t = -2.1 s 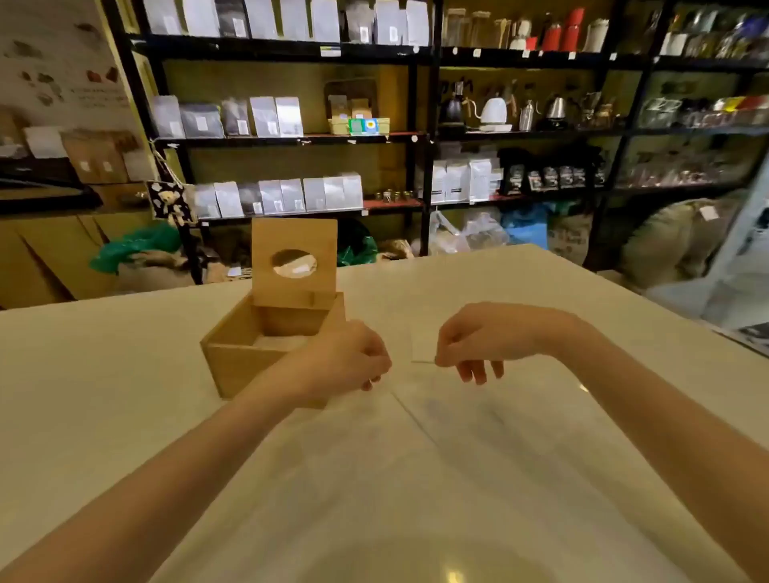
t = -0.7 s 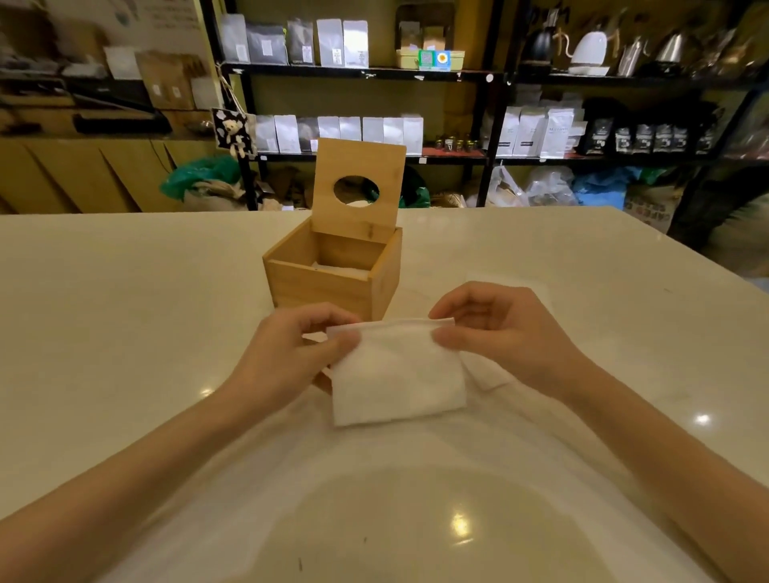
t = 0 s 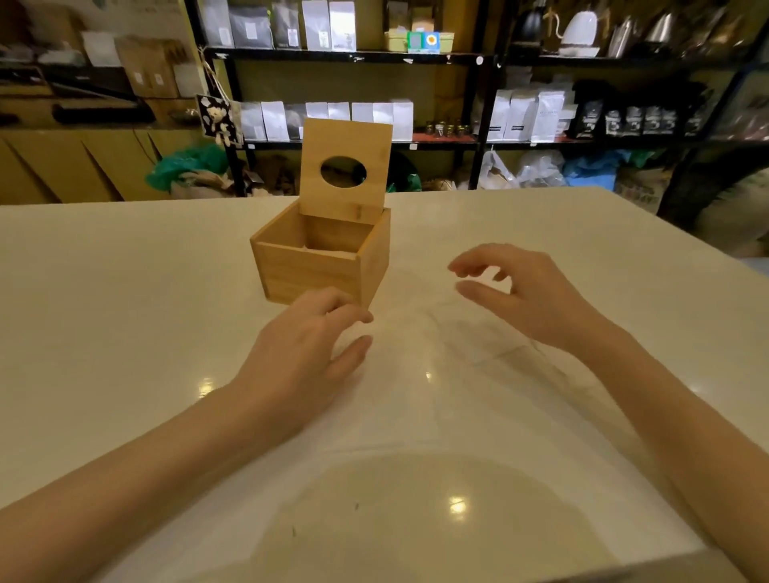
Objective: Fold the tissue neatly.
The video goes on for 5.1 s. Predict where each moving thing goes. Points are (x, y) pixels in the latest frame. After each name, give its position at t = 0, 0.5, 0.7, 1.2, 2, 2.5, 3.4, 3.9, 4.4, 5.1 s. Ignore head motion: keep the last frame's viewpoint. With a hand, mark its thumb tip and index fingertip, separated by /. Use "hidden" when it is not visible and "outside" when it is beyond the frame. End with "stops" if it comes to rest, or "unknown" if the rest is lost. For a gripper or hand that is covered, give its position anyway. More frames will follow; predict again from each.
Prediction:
white folded tissue: (469, 331) (469, 331) (470, 328) (475, 274) (377, 406) (363, 405) (377, 420) (377, 420) (377, 420) hidden
white folded tissue: (562, 370) (562, 370) (562, 370) (562, 370) (562, 370) (562, 370) (562, 370) (554, 330) (422, 334) (377, 395)
left hand: (375, 332)/(377, 311) (457, 300)/(448, 289) (451, 301)/(449, 293) (439, 252)/(442, 247) (335, 365)/(342, 368) (329, 360)/(331, 363) (559, 324)/(532, 318) (518, 303)/(518, 302) (379, 317)/(389, 314) (338, 374)/(340, 358)
right hand: (456, 283)/(446, 267) (487, 300)/(468, 282) (482, 301)/(467, 292) (500, 247)/(494, 236) (407, 357)/(409, 361) (398, 359)/(398, 355) (610, 312)/(585, 297) (585, 292)/(582, 291) (461, 295)/(454, 291) (410, 363)/(404, 345)

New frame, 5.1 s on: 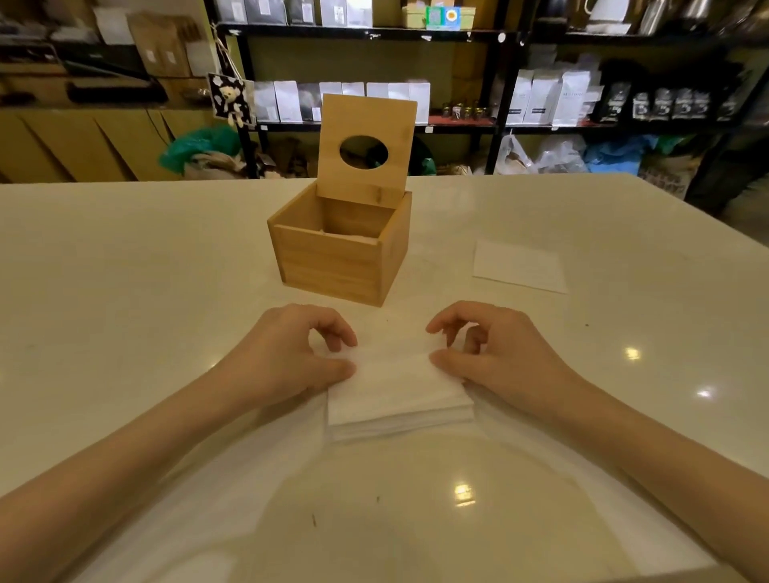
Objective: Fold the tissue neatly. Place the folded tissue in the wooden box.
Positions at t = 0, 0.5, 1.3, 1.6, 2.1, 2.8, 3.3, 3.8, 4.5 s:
white folded tissue: (396, 382) (383, 394) (383, 394) (383, 394) (383, 394) hidden hidden hidden hidden
white folded tissue: (519, 266) (519, 266) (518, 274) (529, 265) (450, 311) (395, 370) (398, 378) (394, 373) (343, 212)
left hand: (360, 360)/(362, 344) (493, 247)/(509, 244) (492, 249)/(499, 241) (494, 246)/(499, 229) (416, 282)/(426, 275) (354, 337)/(361, 307) (369, 370)/(369, 331) (363, 358)/(362, 347) (316, 187)/(311, 190)
right hand: (434, 351)/(428, 333) (535, 231)/(523, 233) (550, 259)/(546, 256) (550, 244)/(548, 219) (486, 297)/(473, 254) (423, 350)/(412, 302) (413, 369)/(397, 340) (418, 354)/(416, 339) (380, 202)/(386, 204)

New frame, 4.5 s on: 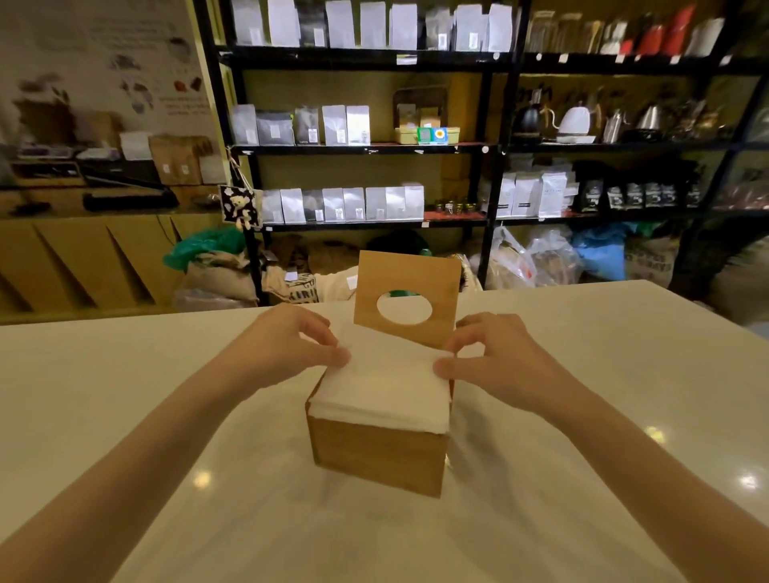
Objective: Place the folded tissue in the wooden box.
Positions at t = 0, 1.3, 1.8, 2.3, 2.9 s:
wooden tissue box with lid: (384, 415) (395, 410) (396, 407) (395, 412) (372, 446)
white folded tissue: (387, 380) (393, 405) (398, 403) (403, 414) (388, 468)
left hand: (355, 352)/(347, 351) (375, 343)/(351, 394) (384, 354)/(361, 410) (382, 382)/(360, 408) (363, 426)/(347, 405)
right hand: (429, 367)/(435, 366) (412, 356)/(412, 391) (415, 351)/(423, 403) (422, 369)/(435, 387) (425, 420)/(410, 382)

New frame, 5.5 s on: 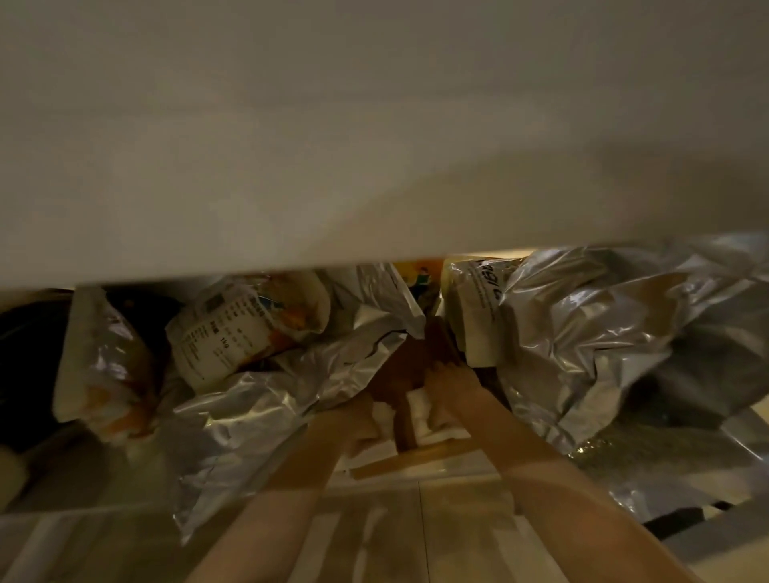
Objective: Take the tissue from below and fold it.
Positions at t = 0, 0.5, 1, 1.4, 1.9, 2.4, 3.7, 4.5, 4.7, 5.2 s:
stack of white tissues: (373, 438) (384, 446) (403, 460) hidden hidden outside outside outside outside outside
stack of white tissues: (433, 421) (445, 430) (469, 446) hidden hidden hidden hidden hidden hidden hidden

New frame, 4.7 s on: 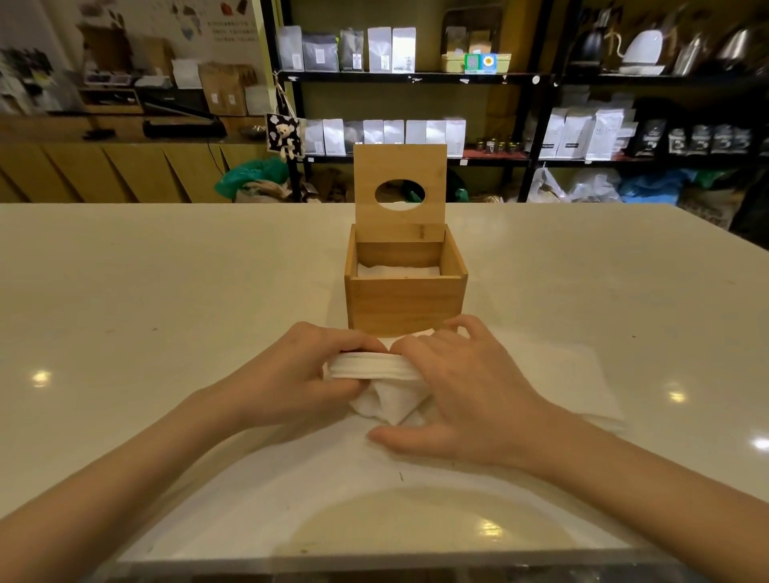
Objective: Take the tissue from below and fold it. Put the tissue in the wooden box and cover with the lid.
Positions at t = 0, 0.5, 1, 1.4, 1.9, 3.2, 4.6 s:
stack of white tissues: (384, 376) (384, 368) (401, 314) (476, 290) (558, 361) (543, 377) (406, 219)
stack of white tissues: (565, 382) (565, 382) (565, 382) (565, 382) (565, 382) (578, 404) (399, 224)
left hand: (371, 380)/(400, 361) (367, 366)/(387, 364) (396, 350)/(410, 284) (443, 296)/(471, 255) (524, 344)/(552, 334) (537, 370)/(530, 327) (377, 193)/(378, 204)
right hand: (370, 427)/(395, 369) (405, 386)/(400, 354) (416, 313)/(407, 297) (498, 326)/(498, 234) (605, 349)/(579, 330) (564, 376)/(542, 326) (440, 204)/(436, 207)

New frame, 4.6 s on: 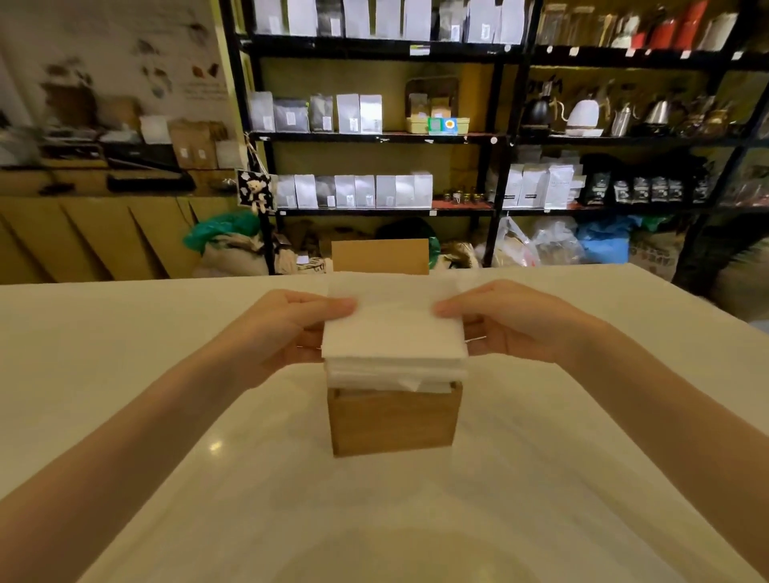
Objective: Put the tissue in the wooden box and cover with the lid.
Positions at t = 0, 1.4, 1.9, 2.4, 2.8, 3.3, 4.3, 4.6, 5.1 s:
stack of white tissues: (394, 331) (391, 365) (391, 371) (391, 374) (396, 368) (396, 373) (395, 377) stops
left hand: (361, 307)/(363, 315) (364, 345)/(345, 349) (366, 370)/(340, 377) (364, 373)/(342, 366) (370, 336)/(355, 343) (378, 396)/(377, 345) (370, 378)/(354, 371) (365, 384)/(350, 374) (398, 377)/(380, 359)
right hand: (430, 316)/(424, 310) (403, 348)/(421, 364) (409, 351)/(434, 363) (409, 350)/(425, 352) (424, 331)/(420, 328) (410, 380)/(396, 345) (426, 387)/(418, 360) (430, 393)/(421, 363) (386, 370)/(411, 353)

